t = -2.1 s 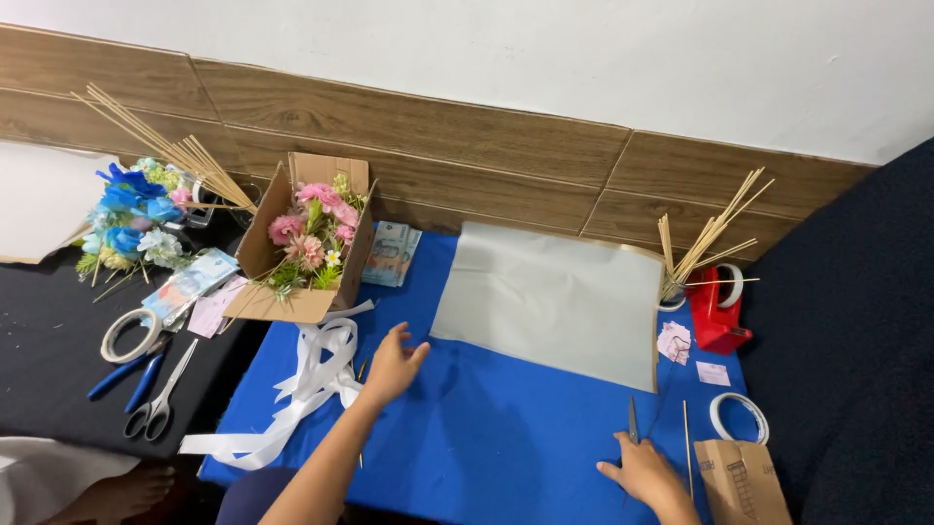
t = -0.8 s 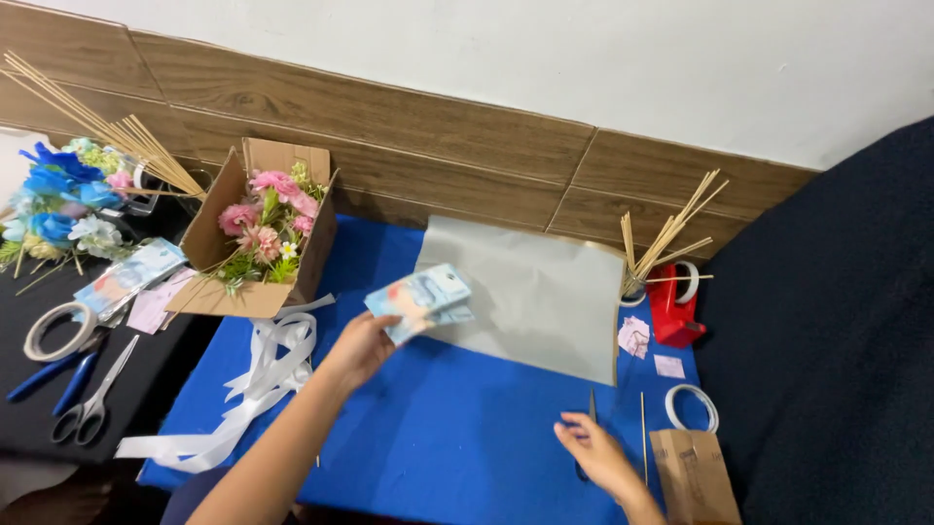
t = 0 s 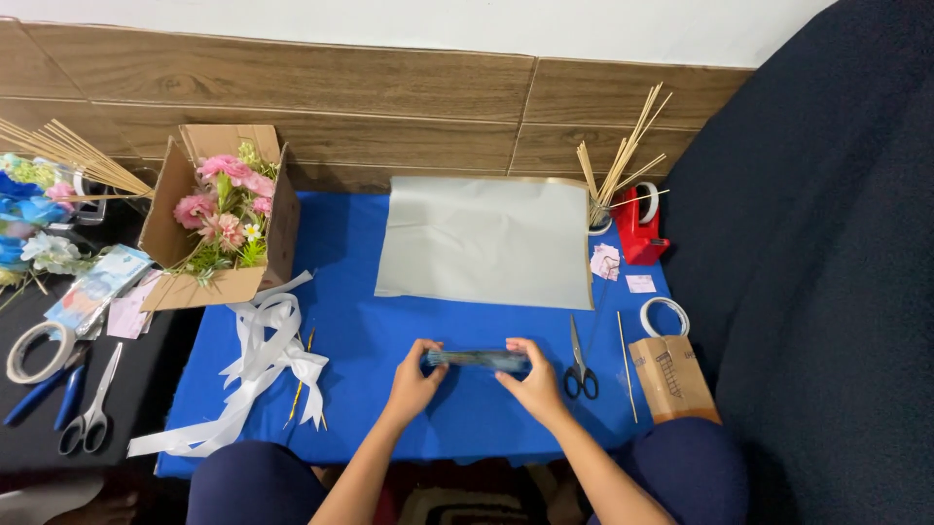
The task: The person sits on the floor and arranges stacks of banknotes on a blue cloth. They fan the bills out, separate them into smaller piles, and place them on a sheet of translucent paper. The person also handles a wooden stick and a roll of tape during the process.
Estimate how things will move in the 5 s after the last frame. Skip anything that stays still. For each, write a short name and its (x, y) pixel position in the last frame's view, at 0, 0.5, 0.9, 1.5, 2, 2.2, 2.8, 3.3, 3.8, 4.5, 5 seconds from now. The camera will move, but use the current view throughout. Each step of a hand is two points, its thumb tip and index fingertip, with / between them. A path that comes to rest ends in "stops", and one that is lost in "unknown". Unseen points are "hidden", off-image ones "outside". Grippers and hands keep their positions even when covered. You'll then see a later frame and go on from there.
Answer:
stack of blue banknotes: (476, 359) (473, 359) (466, 356) (471, 360) (471, 359) (470, 357) (480, 399) (469, 374) (466, 364) stops
left hand: (445, 365)/(439, 351) (444, 359)/(447, 353) (447, 370)/(426, 335) (439, 365)/(437, 341) (440, 365)/(439, 354) (441, 363)/(437, 352) (449, 374)/(502, 398) (472, 382)/(489, 371) (466, 377)/(478, 363) (461, 367)/(466, 348) (467, 371)/(471, 356)
right hand: (496, 377)/(506, 342) (498, 365)/(490, 352) (490, 377)/(499, 346) (490, 370)/(502, 353) (490, 368)/(501, 352) (491, 368)/(502, 348) (502, 379)/(493, 351) (473, 387)/(490, 344) (477, 378)/(486, 365) (499, 360)/(498, 349) (484, 371)/(486, 356)

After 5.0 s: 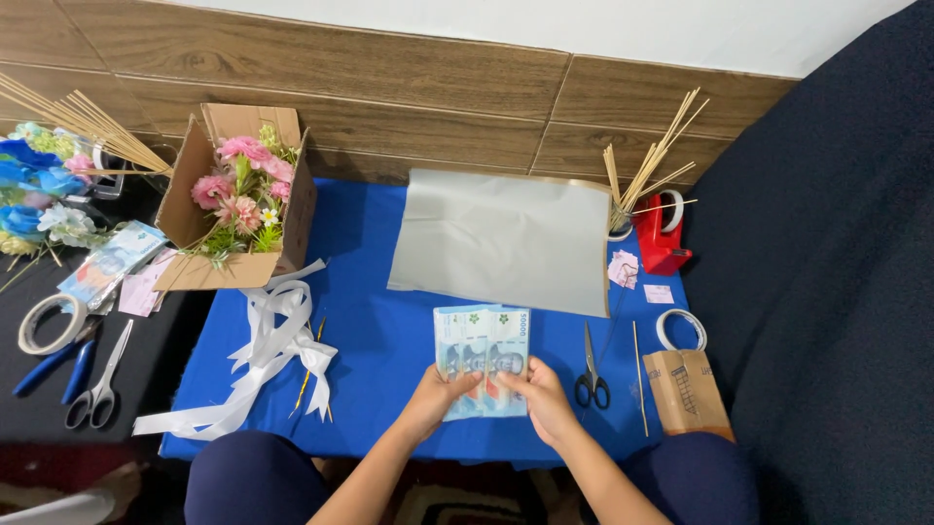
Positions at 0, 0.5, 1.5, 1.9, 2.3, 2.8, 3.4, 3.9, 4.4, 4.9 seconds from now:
stack of blue banknotes: (479, 360) (466, 356) (450, 351) (464, 362) (454, 353) (452, 352) (457, 353) (459, 352) (409, 323) (395, 319)
small fan of blue banknotes: hidden (515, 349) (540, 337) (522, 346) (510, 343) (511, 350) (515, 349) (518, 349) (536, 333) (533, 338)
left hand: (483, 372)/(487, 357) (471, 362)/(482, 352) (465, 354)/(461, 346) (479, 370)/(483, 358) (460, 355)/(470, 347) (473, 353)/(470, 349) (473, 360)/(478, 347) (473, 363)/(475, 349) (425, 333)/(415, 322) (413, 331)/(399, 318)
right hand: (499, 373)/(501, 358) (513, 366)/(514, 353) (537, 341)/(541, 334) (492, 373)/(490, 360) (508, 359)/(509, 346) (498, 359)/(508, 340) (503, 361)/(503, 348) (498, 364)/(502, 352) (530, 340)/(542, 338) (532, 350)/(546, 353)

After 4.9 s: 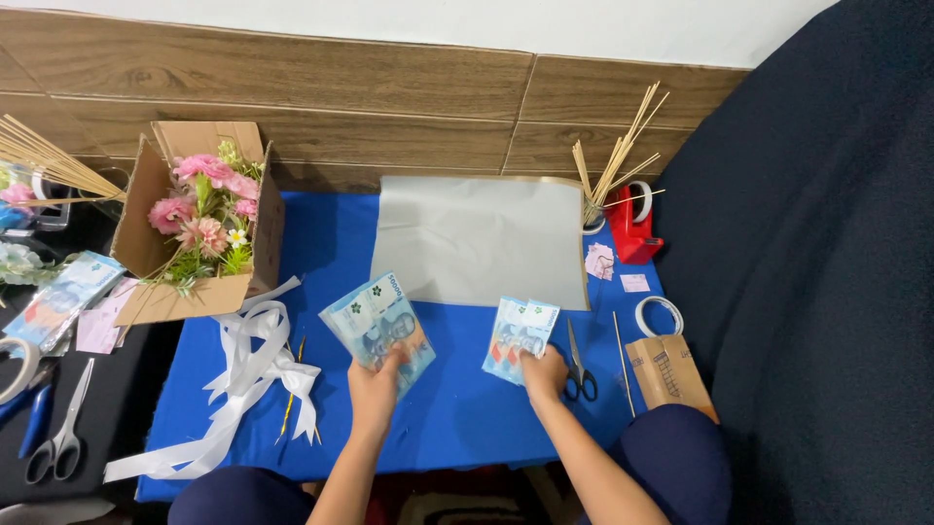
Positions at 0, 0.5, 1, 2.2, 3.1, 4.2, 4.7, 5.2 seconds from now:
stack of blue banknotes: (379, 334) (391, 342) (406, 342) (419, 350) (451, 365) (381, 343) (409, 341) (429, 355)
small fan of blue banknotes: (520, 340) (506, 339) (507, 318) (554, 243) (545, 274) stops
left hand: (399, 345)/(383, 332) (404, 349)/(402, 334) (415, 353)/(415, 335) (437, 348)/(441, 344) (468, 376)/(472, 365) (391, 336)/(381, 330) (419, 345)/(409, 328) (448, 364)/(440, 343)
right hand: (518, 350)/(532, 352) (513, 352)/(518, 348) (508, 331)/(512, 319) (554, 258)/(560, 245) (460, 400)/(479, 363) (539, 486)/(560, 501) unknown

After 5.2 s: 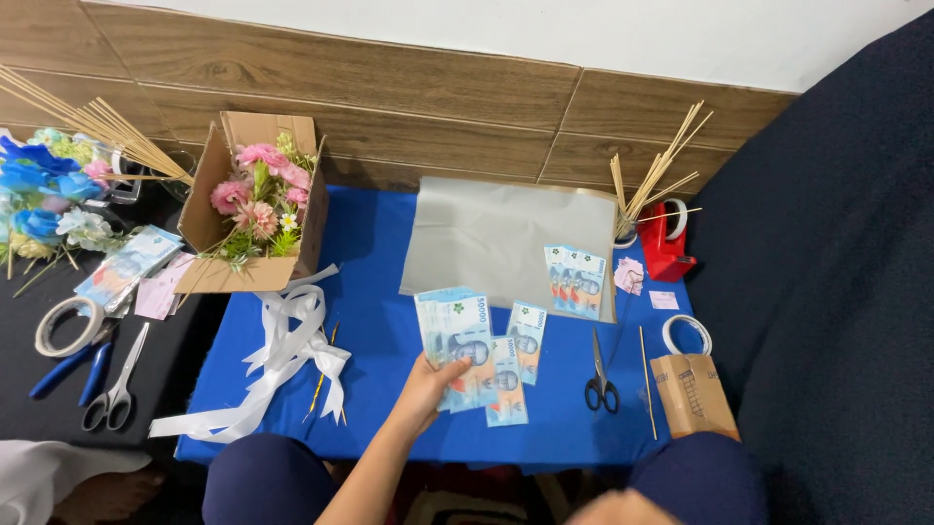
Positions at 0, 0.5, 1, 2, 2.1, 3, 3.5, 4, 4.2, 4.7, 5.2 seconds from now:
stack of blue banknotes: (457, 347) (487, 365) (472, 360) (441, 344) (449, 349) (474, 363) stops
left hand: (474, 357)/(468, 337) (490, 367)/(501, 359) (486, 363)/(491, 346) (454, 343)/(454, 330) (464, 348)/(462, 335) (486, 366)/(490, 349) (484, 365)/(488, 350) (489, 370)/(490, 349) (488, 370)/(491, 352) (472, 366)/(479, 355) (479, 362)/(484, 344)
right hand: outside/(526, 524) (503, 375)/(507, 371) (518, 370)/(514, 357) (533, 371)/(534, 359) (524, 368)/(525, 354) (517, 371)/(515, 358) (521, 370)/(520, 354) stops

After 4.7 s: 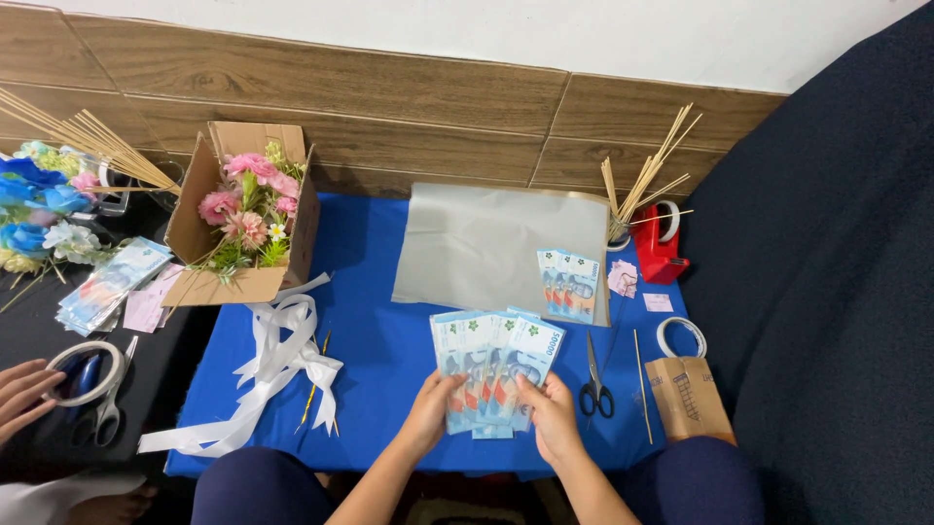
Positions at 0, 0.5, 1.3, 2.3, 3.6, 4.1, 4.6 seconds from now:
stack of blue banknotes: (466, 369) (461, 368) (459, 365) (383, 335) (382, 332) (444, 357) (467, 373)
fan of blue banknotes: (522, 369) (520, 371) (523, 368) (509, 329) (490, 267) stops
left hand: (464, 374)/(472, 362) (471, 370)/(476, 351) (474, 371)/(476, 354) (389, 329)/(389, 319) (387, 323)/(386, 314) (456, 359)/(459, 349) (478, 380)/(484, 357)
right hand: (518, 377)/(519, 362) (513, 378)/(516, 361) (516, 376)/(517, 360) (515, 337)/(515, 327) (508, 270)/(544, 260) (449, 375)/(467, 338) (514, 381)/(520, 371)

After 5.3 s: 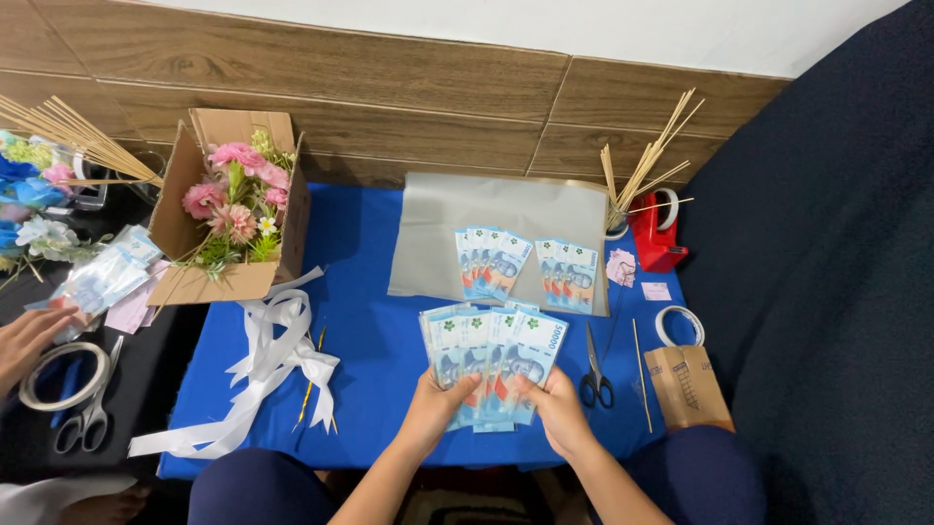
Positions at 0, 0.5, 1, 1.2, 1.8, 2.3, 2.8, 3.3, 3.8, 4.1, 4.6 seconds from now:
stack of blue banknotes: (457, 365) (436, 357) (389, 344) (366, 337) (440, 351) (450, 362) (441, 356) (447, 359) (453, 361) (459, 366) (452, 362)
fan of blue banknotes: (524, 362) (543, 348) (605, 324) (606, 325) (538, 344) (519, 362) (507, 366) (505, 366) (525, 360) (511, 370) (523, 357)
single blue banknote: hidden hidden (417, 358) (397, 353) stops
left hand: (479, 371)/(478, 350) (449, 363)/(441, 342) (386, 332)/(377, 331) (368, 334)/(358, 328) (442, 344)/(457, 337) (464, 358)/(464, 344) (452, 350)/(460, 335) (454, 351)/(452, 343) (456, 355)/(463, 339) (472, 363)/(474, 343) (462, 358)/(469, 344)
right hand: (515, 374)/(514, 352) (541, 358)/(541, 343) (598, 323)/(599, 319) (598, 323)/(601, 319) (535, 358)/(528, 348) (510, 373)/(507, 362) (506, 376)/(509, 358) (504, 371)/(511, 348) (515, 368)/(512, 356) (503, 379)/(504, 360) (513, 370)/(516, 357)

